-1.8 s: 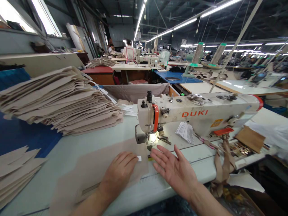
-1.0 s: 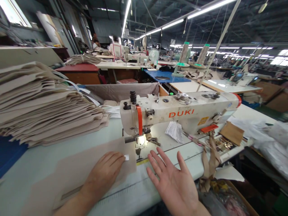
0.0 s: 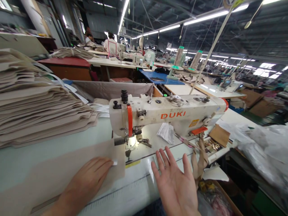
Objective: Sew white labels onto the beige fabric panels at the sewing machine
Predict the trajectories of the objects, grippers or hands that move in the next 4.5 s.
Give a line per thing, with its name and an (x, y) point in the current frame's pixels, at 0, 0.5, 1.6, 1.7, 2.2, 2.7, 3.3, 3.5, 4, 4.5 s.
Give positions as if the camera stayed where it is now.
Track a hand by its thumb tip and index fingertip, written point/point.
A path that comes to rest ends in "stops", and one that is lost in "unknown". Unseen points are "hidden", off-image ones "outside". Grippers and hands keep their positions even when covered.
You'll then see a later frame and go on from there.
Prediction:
beige zippered fabric panel: (70, 177) (55, 193) (59, 188) (61, 187) (60, 187) (61, 182) (65, 180) (62, 181) (62, 185) (73, 173)
white label: (114, 163) (114, 164) (122, 162) (122, 161) (122, 162) (121, 162) (122, 161) (121, 161) (112, 156) (116, 148)
left hand: (107, 169)/(113, 165) (108, 168)/(114, 165) (115, 161)/(122, 160) (115, 161)/(122, 160) (116, 161)/(122, 160) (116, 161)/(123, 160) (116, 162)/(123, 159) (117, 164)/(123, 159) (120, 164)/(124, 157) (125, 156)/(128, 151)
right hand: (185, 155)/(167, 146) (143, 169)/(133, 164) (118, 196)/(113, 178) (118, 195)/(114, 178) (118, 195)/(116, 177) (116, 205)/(116, 176) (114, 212)/(118, 176) (115, 208)/(119, 176) (127, 159)/(127, 158) (130, 153)/(129, 152)

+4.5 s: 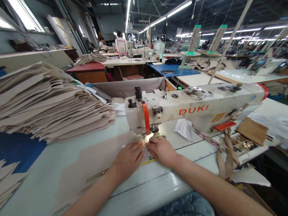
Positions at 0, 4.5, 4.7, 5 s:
beige zippered fabric panel: (101, 165) hidden hidden outside
right hand: (148, 148)/(146, 147) (137, 192)/(141, 164) (143, 193)/(144, 168) (152, 176)/(148, 167)

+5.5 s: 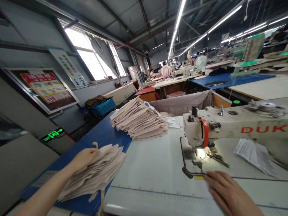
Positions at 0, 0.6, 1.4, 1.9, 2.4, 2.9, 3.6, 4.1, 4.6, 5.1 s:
beige zippered fabric panel: (125, 164) (156, 168) (162, 161) (165, 158) (162, 167) (162, 167) (161, 169) (162, 167) stops
white label: hidden hidden hidden (256, 153) (212, 176) (190, 194) (192, 162) (188, 159) stops
right hand: (210, 190)/(204, 178) (210, 186)/(202, 177) (234, 168)/(228, 167) (271, 165)/(269, 168) (228, 190)/(225, 191) (197, 179)/(197, 180) (193, 158)/(196, 164) (201, 180)/(197, 176) stops

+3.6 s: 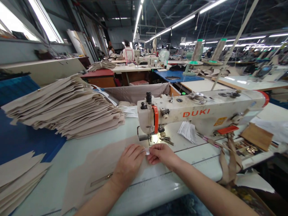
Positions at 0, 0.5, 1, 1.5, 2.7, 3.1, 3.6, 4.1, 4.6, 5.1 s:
beige zippered fabric panel: (104, 173) (108, 170) (108, 167) (109, 167) (116, 156) (116, 156) (116, 153) (97, 184) (8, 157) (38, 86)
white label: (145, 152) (142, 150) (142, 150) (142, 150) (142, 141) (142, 141) (142, 138) (130, 159) (90, 112) (59, 76)
left hand: (143, 155)/(147, 153) (144, 152)/(147, 153) (144, 152)/(148, 153) (143, 152)/(148, 152) (148, 149)/(152, 142) (148, 149)/(152, 142) (147, 143)/(150, 139) (124, 170)/(122, 150) outside (52, 87)/(48, 87)
right hand: (146, 148)/(148, 153) (152, 167)/(149, 163) (152, 166)/(149, 163) (153, 166)/(149, 163) (153, 146)/(152, 147) (154, 146)/(153, 146) (154, 145)/(154, 147) (155, 149)/(152, 150) stops

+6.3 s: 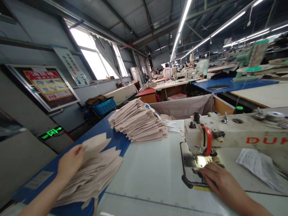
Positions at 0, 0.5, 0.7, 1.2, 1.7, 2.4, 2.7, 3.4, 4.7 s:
beige zippered fabric panel: (120, 173) (153, 177) (161, 170) (161, 167) (161, 170) (155, 181) (155, 181) (156, 183) (157, 180)
white label: hidden hidden hidden (263, 163) (267, 164) (186, 192) (186, 180) (183, 173) (183, 171)
right hand: (204, 174)/(198, 173) (206, 177)/(206, 181) (236, 178)/(231, 178) (277, 174)/(273, 176) (275, 175)/(272, 178) (200, 189)/(199, 183) (192, 177)/(196, 182) (202, 189)/(197, 187) (202, 194)/(197, 190)

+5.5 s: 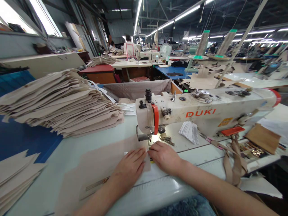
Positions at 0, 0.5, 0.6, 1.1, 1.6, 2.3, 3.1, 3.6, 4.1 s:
beige zippered fabric panel: (101, 175) (111, 163) (111, 160) (111, 158) (112, 154) (90, 194) outside (29, 84) (29, 84)
white label: (136, 152) (141, 144) (140, 142) (141, 141) (141, 139) (128, 165) (42, 62) hidden hidden
left hand: (142, 162)/(148, 153) (147, 152)/(151, 145) (147, 150)/(151, 144) (147, 149)/(151, 142) (147, 144)/(150, 139) (121, 201)/(113, 172) (23, 66)/(21, 70) (0, 123)/outside outside
right hand: (150, 157)/(150, 157) (153, 148)/(152, 148) (153, 147)/(151, 147) (152, 146)/(152, 147) (154, 146)/(154, 148) (154, 150)/(153, 152) (154, 150)/(150, 153) (155, 153)/(150, 153) (154, 153)/(150, 154)

